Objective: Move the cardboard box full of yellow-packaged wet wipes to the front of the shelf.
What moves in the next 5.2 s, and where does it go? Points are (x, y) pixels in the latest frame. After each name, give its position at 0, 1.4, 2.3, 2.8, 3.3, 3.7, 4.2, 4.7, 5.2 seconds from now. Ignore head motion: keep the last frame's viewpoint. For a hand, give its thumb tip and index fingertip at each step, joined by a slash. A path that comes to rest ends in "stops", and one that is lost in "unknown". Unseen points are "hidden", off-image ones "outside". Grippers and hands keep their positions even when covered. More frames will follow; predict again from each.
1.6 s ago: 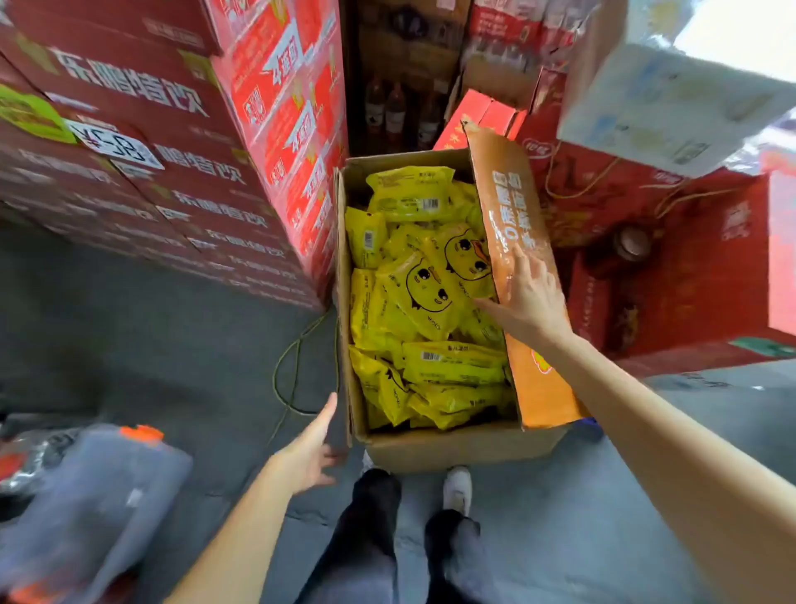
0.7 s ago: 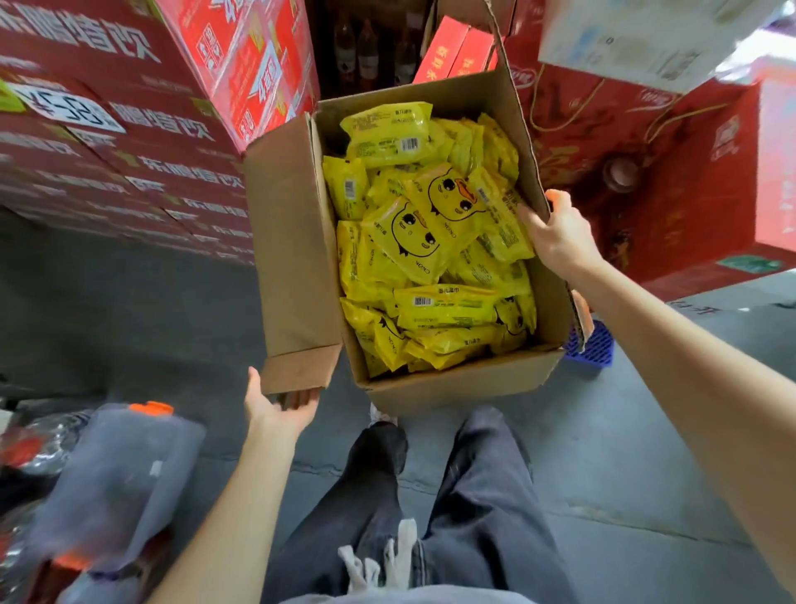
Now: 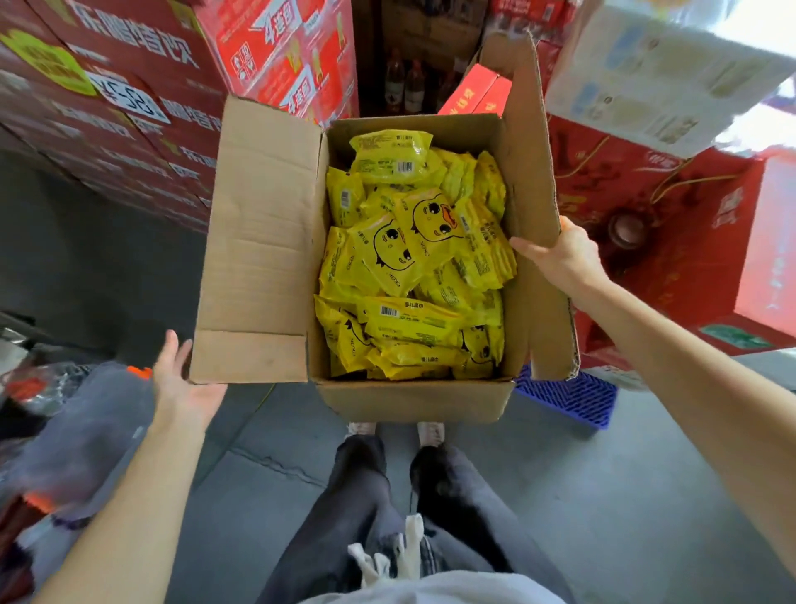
cardboard box of yellow wet wipes: (417, 262) (408, 249) (421, 253) (421, 251) (417, 258) (375, 309) (217, 505) outside outside
left hand: (180, 324)/(204, 330) (311, 217)/(254, 174) (320, 215)/(269, 226) (313, 228)/(265, 229) (285, 243)/(258, 245) (226, 343)/(185, 348) outside outside outside
right hand: (510, 234)/(536, 222) (514, 243)/(525, 223) (530, 225)/(553, 233) (558, 237)/(577, 233) (549, 246)/(565, 246) (510, 258)/(526, 254) (328, 379)/(347, 357) (80, 594)/(106, 560) outside

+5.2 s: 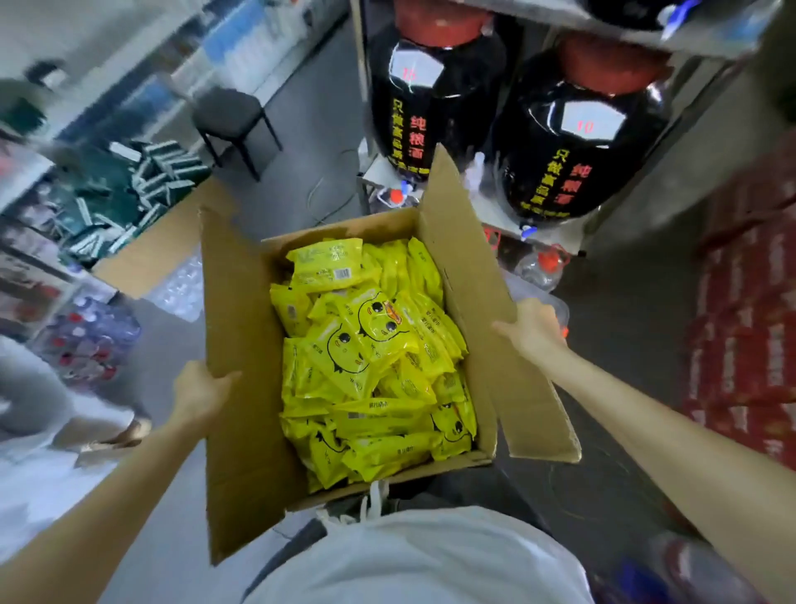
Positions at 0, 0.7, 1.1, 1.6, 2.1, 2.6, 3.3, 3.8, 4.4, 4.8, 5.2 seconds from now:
cardboard box of yellow wet wipes: (371, 355) (246, 207) (211, 130) (235, 44) outside outside outside outside stops
left hand: (240, 368)/(230, 379) (123, 200)/(115, 208) (98, 92)/(92, 100) outside outside outside outside outside outside outside outside
right hand: (490, 321)/(505, 319) (323, 155)/(341, 156) (273, 63)/(287, 69) outside outside outside outside outside outside outside outside

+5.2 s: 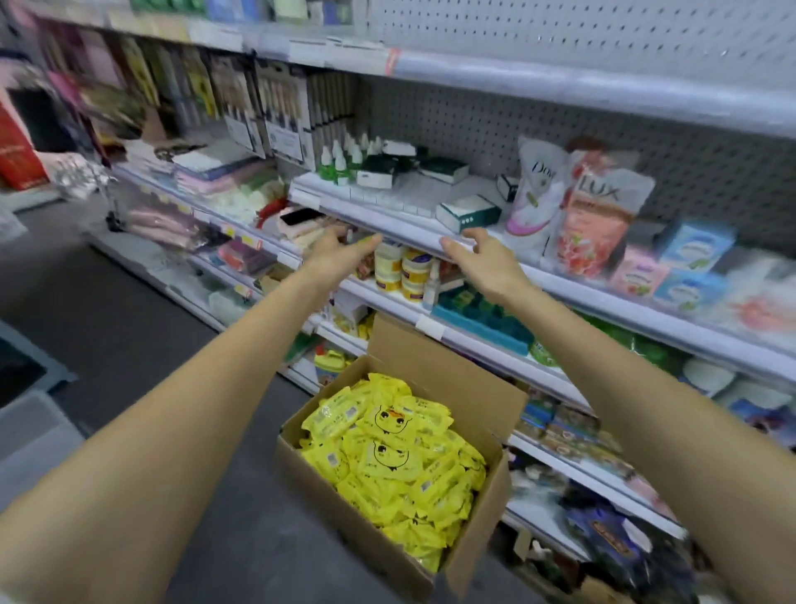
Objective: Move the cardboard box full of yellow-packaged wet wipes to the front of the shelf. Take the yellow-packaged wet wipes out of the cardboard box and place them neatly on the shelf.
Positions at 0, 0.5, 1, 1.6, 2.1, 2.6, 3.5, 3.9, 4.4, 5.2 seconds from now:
yellow duck wet wipes pack: (391, 422) (391, 422) (391, 422) (391, 422) (391, 422) (391, 422) (392, 414) (358, 435) (340, 426) (331, 353)
yellow duck wet wipes pack: (388, 458) (388, 458) (388, 458) (388, 458) (388, 458) (388, 458) (388, 458) (388, 458) (397, 462) (373, 372)
left hand: (380, 230)/(347, 227) (456, 135)/(431, 130) (436, 108)/(433, 105) (459, 118)/(457, 112) (450, 168)/(444, 161) (380, 345)/(377, 342) (372, 412)/(370, 416) (363, 435)/(362, 436) (342, 422)/(344, 420) (336, 344)/(347, 352)
right hand: (442, 236)/(462, 229) (515, 177)/(539, 176) (484, 128)/(524, 133) (489, 142)/(526, 151) (471, 188)/(495, 195) (409, 371)/(427, 378) (401, 414)/(413, 422) (377, 427)/(383, 428) (395, 454)/(402, 481) (375, 358)/(383, 363)

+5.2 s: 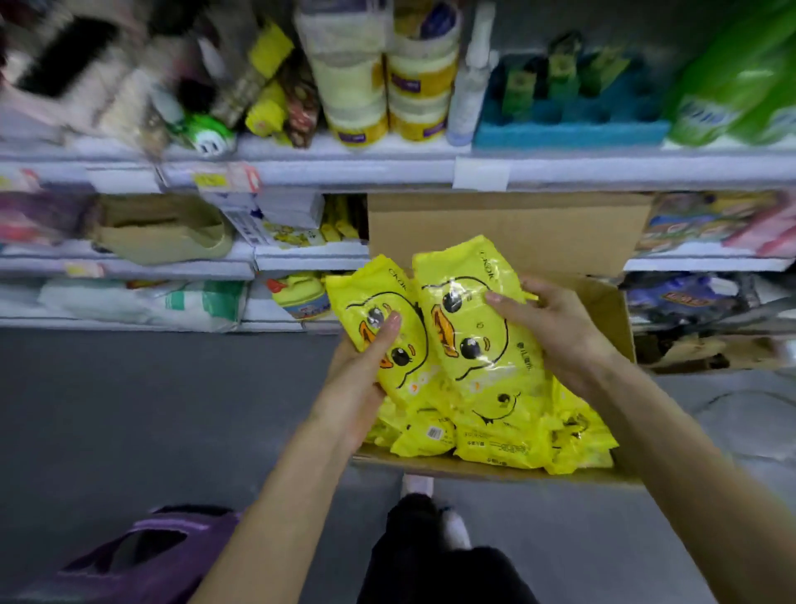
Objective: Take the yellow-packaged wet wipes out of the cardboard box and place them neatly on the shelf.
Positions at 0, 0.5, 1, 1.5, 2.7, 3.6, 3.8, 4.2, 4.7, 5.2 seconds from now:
yellow duck wet wipes pack: (383, 330) (111, 71) hidden hidden hidden hidden hidden hidden hidden hidden
yellow duck wet wipes pack: (475, 318) (537, 171) hidden hidden hidden hidden hidden hidden hidden hidden
left hand: (401, 319)/(402, 308) (335, 26)/(300, 86) unknown

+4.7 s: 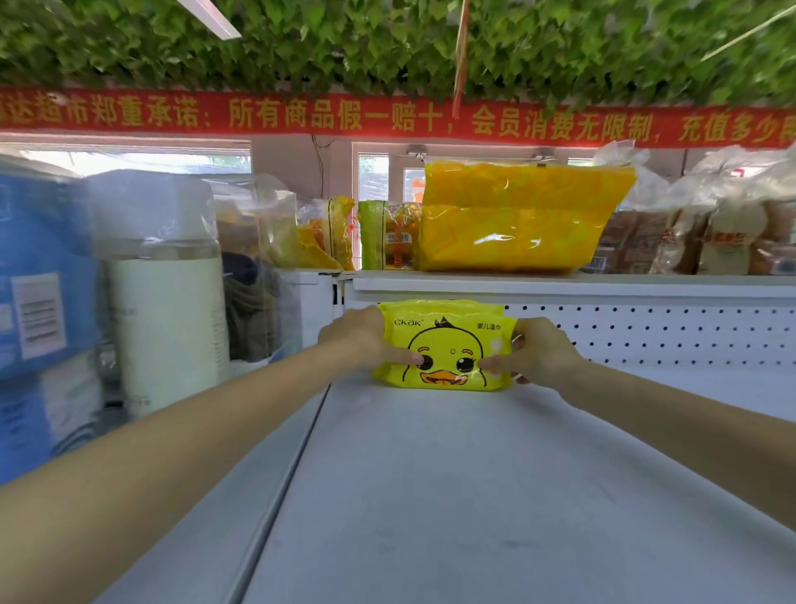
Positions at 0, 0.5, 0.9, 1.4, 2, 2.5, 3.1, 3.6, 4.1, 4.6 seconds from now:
left hand: (428, 353)/(374, 341) (418, 350)/(378, 356) (407, 315)/(348, 281) unknown
right hand: (475, 363)/(490, 356) (466, 356)/(486, 349) (519, 339)/(569, 378) unknown

